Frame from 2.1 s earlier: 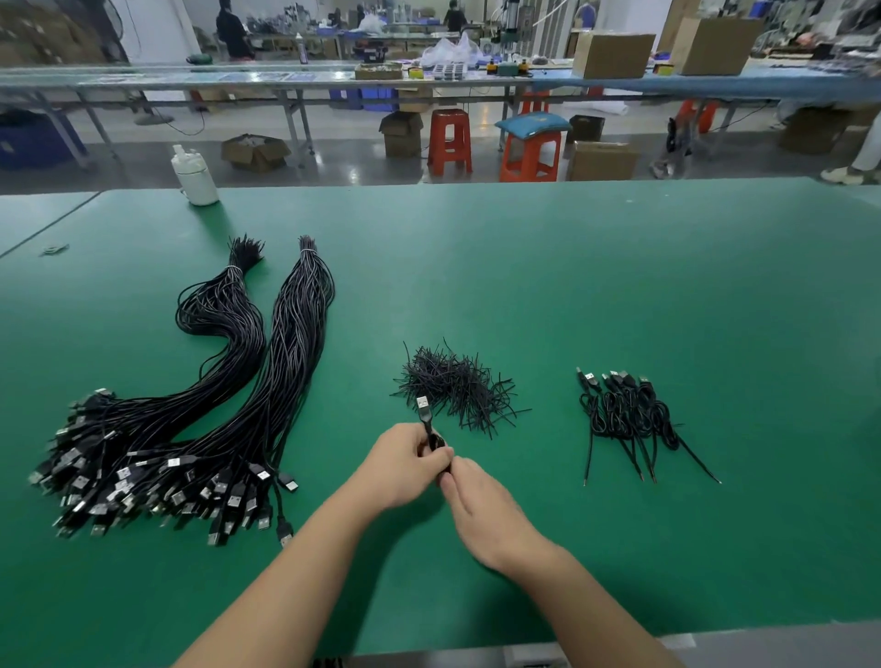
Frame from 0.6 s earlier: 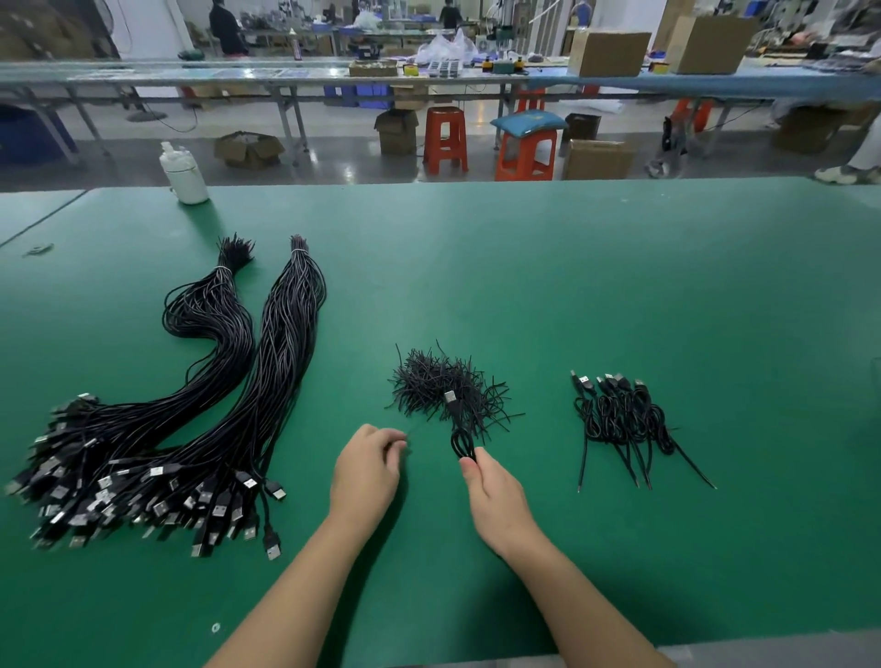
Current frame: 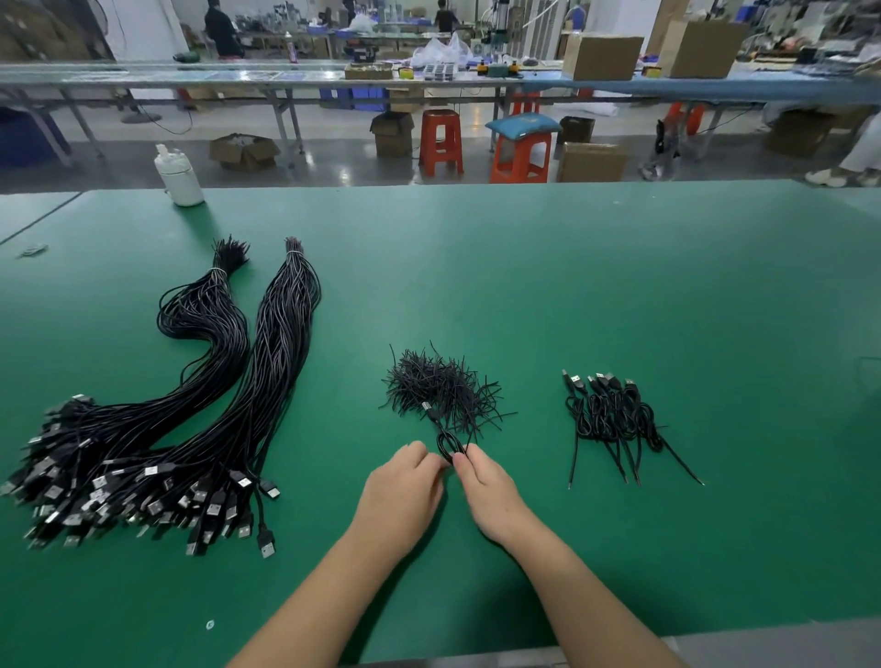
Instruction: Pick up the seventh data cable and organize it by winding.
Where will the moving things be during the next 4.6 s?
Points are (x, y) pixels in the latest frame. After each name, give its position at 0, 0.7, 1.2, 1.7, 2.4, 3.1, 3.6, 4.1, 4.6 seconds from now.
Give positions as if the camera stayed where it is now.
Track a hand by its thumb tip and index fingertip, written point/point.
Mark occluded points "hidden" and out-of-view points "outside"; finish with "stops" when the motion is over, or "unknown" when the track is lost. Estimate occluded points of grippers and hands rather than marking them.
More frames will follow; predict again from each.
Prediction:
black USB cable: (450, 446) (445, 463) (434, 472) (435, 476) (461, 482) (463, 462) (456, 466) (453, 466) (460, 474)
left hand: (442, 480)/(441, 474) (439, 451)/(446, 457) (433, 461)/(429, 470) (420, 466)/(424, 477) (446, 460)/(446, 454) (453, 461)/(453, 459) (439, 454)/(440, 458) stops
right hand: (454, 453)/(465, 479) (442, 468)/(449, 486) (431, 484)/(435, 489) (432, 484)/(442, 500) (454, 459)/(444, 482) (458, 461)/(448, 467) (469, 452)/(454, 442) (451, 467)/(446, 465) (456, 482)/(443, 465)

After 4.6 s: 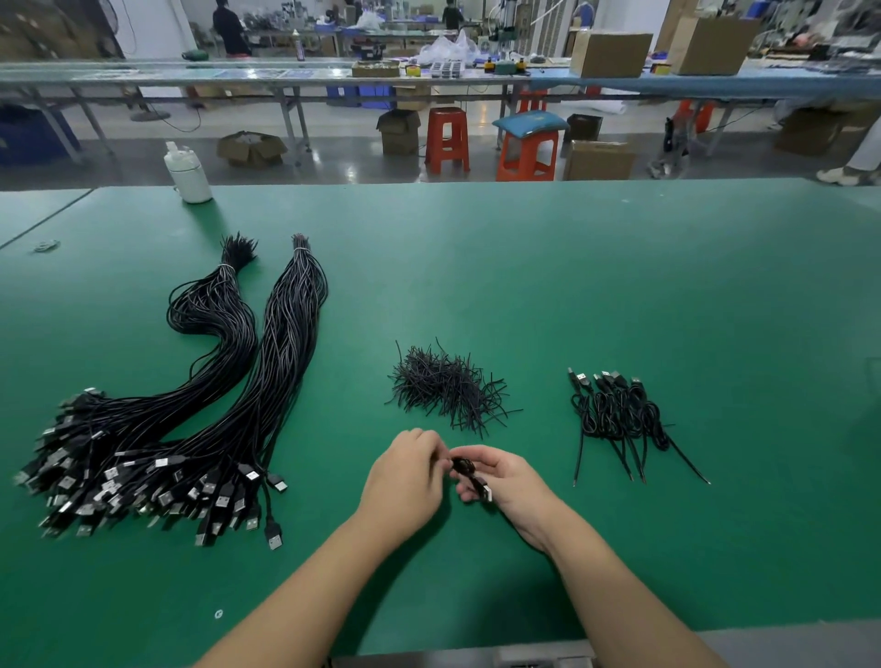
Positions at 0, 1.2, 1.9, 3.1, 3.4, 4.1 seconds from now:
left hand: (444, 455)/(445, 459) (452, 456)/(447, 465) (446, 455)/(447, 456) (441, 472)/(458, 467) (438, 464)/(451, 466) (394, 463)/(400, 435)
right hand: (461, 478)/(448, 461) (458, 472)/(454, 446) (459, 454)/(453, 459) (470, 459)/(473, 477) (463, 455)/(452, 480) (465, 454)/(452, 457)

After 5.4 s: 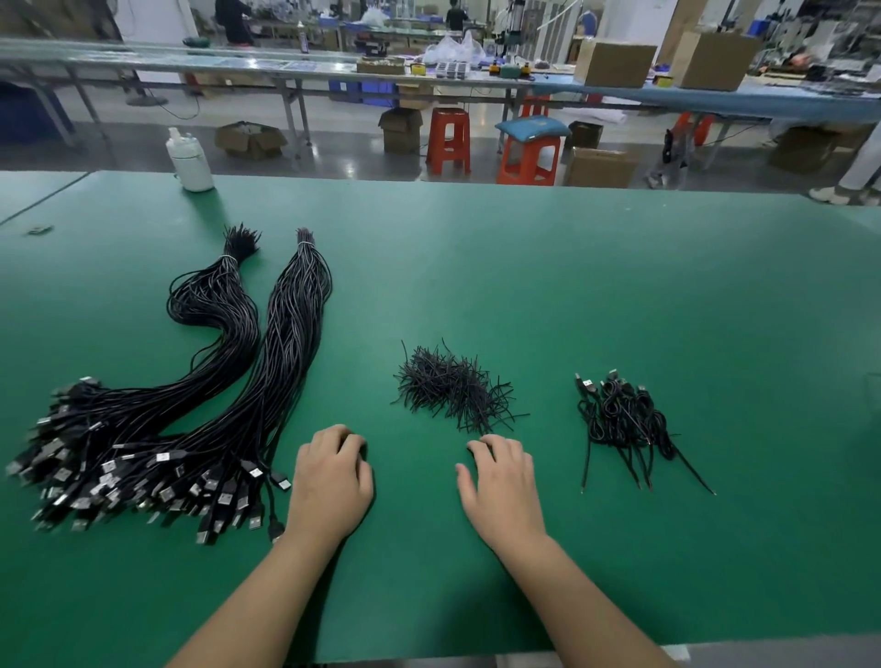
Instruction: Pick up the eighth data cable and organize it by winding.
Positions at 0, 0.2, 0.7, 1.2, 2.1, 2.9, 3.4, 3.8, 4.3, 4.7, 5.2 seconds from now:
black USB cable: hidden hidden hidden hidden (335, 380) (376, 450) (426, 451) (410, 451) (421, 434) (402, 479) (409, 445)
left hand: (357, 466)/(357, 456) (356, 464)/(357, 454) (220, 422)/(208, 420) (244, 391)/(247, 378) (389, 424)/(371, 434) (440, 428)/(465, 419) (404, 390)/(447, 384) (455, 499)/(459, 556) (419, 437)/(438, 445) (396, 398)/(422, 423) (391, 397)/(415, 405)
right hand: (461, 462)/(471, 440) (464, 462)/(473, 443) (465, 460)/(472, 444) (464, 460)/(472, 442) (466, 459)/(473, 444) (448, 462)/(436, 460) (433, 453)/(425, 499) (425, 470)/(448, 515) (445, 445)/(434, 453) (421, 482)/(445, 522) (427, 476)/(425, 513)

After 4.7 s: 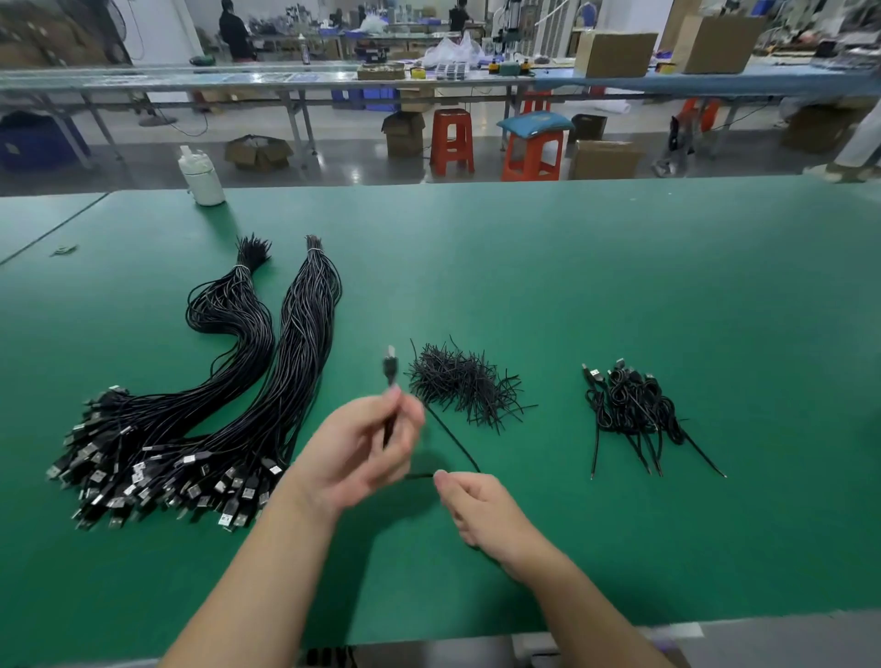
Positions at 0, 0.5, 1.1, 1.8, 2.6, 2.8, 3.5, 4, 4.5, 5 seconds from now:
black USB cable: (413, 468) (419, 437) (452, 419) (444, 455) (454, 477) (458, 478) (457, 451) (491, 433) (537, 419) (527, 420)
left hand: (404, 391)/(429, 414) (399, 392)/(423, 399) (437, 411)/(442, 439) (450, 395)/(455, 435) (476, 444)/(495, 473) (470, 447)/(489, 474) (471, 451)/(462, 466) (480, 448)/(487, 439) (509, 406)/(512, 390) (492, 383)/(498, 380)
right hand: (432, 472)/(456, 509) (437, 466)/(437, 501) (460, 421)/(460, 448) (430, 475)/(435, 456) (440, 506)/(442, 492) (452, 501)/(456, 489) (467, 482)/(454, 459) (493, 451)/(493, 471) (537, 430)/(530, 448) (527, 436)/(532, 463)

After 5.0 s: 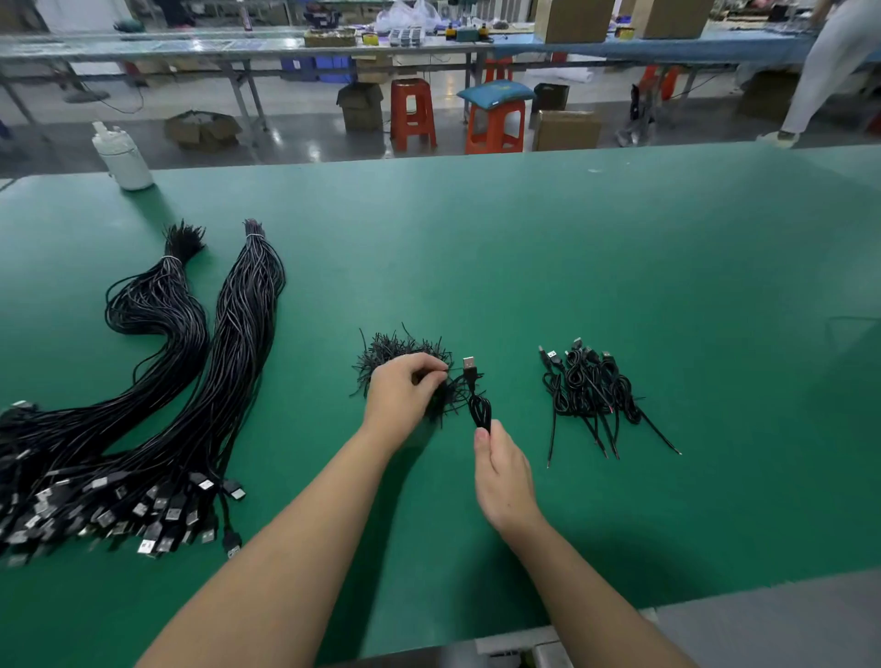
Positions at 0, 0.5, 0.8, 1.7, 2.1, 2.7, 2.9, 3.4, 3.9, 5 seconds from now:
black USB cable: (479, 412) (434, 442) (431, 441) (440, 436) (442, 432) (449, 434) (446, 454) (430, 459) (411, 456) (422, 472)
black twist tie: (450, 373) (421, 454) (425, 458) (440, 456) (446, 450) (453, 437) (455, 439) (436, 458) hidden (416, 462)
left hand: (442, 373)/(448, 370) (424, 444)/(431, 442) (429, 445)/(440, 453) (423, 457)/(431, 473) (437, 449)/(445, 457) (429, 451)/(441, 456) (439, 446)/(443, 452) (429, 440)/(432, 454) (432, 452)/(424, 459) (398, 452)/(405, 457)
right hand: (479, 429)/(485, 457) (448, 452)/(454, 468) (445, 451)/(441, 453) (453, 443)/(452, 459) (452, 445)/(461, 460) (450, 445)/(455, 469) (453, 454)/(462, 477) (434, 466)/(448, 482) (428, 478)/(436, 484) (415, 457)/(403, 468)

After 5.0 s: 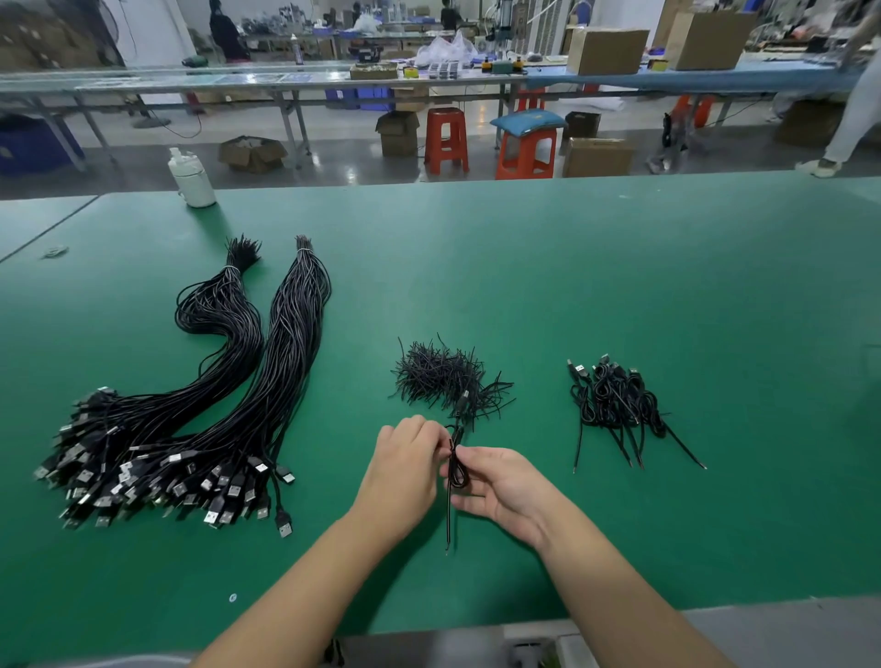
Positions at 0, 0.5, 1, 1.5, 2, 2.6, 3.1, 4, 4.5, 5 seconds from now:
black USB cable: (457, 466) (454, 453) (450, 447) (448, 430) (455, 436) (467, 437) (454, 409) (562, 397) (573, 402) (573, 402)
black twist tie: (452, 456) (446, 445) (439, 438) (434, 425) (442, 422) (453, 426) (443, 413) hidden hidden hidden
left hand: (436, 447)/(443, 451) (434, 452)/(433, 450) (423, 437)/(432, 444) (428, 431)/(431, 437) (432, 425)/(436, 431) (434, 430)/(444, 431) (429, 416)/(434, 420) (415, 450)/(421, 440) (408, 452)/(414, 444) (351, 433)/(364, 440)
right hand: (451, 451)/(440, 461) (467, 440)/(449, 447) (448, 430)/(450, 430) (450, 442)/(442, 429) (456, 426)/(443, 406) (456, 410)/(454, 399) (447, 420)/(443, 413) (567, 397)/(576, 399) (482, 414)/(482, 437) (483, 419)/(483, 438)

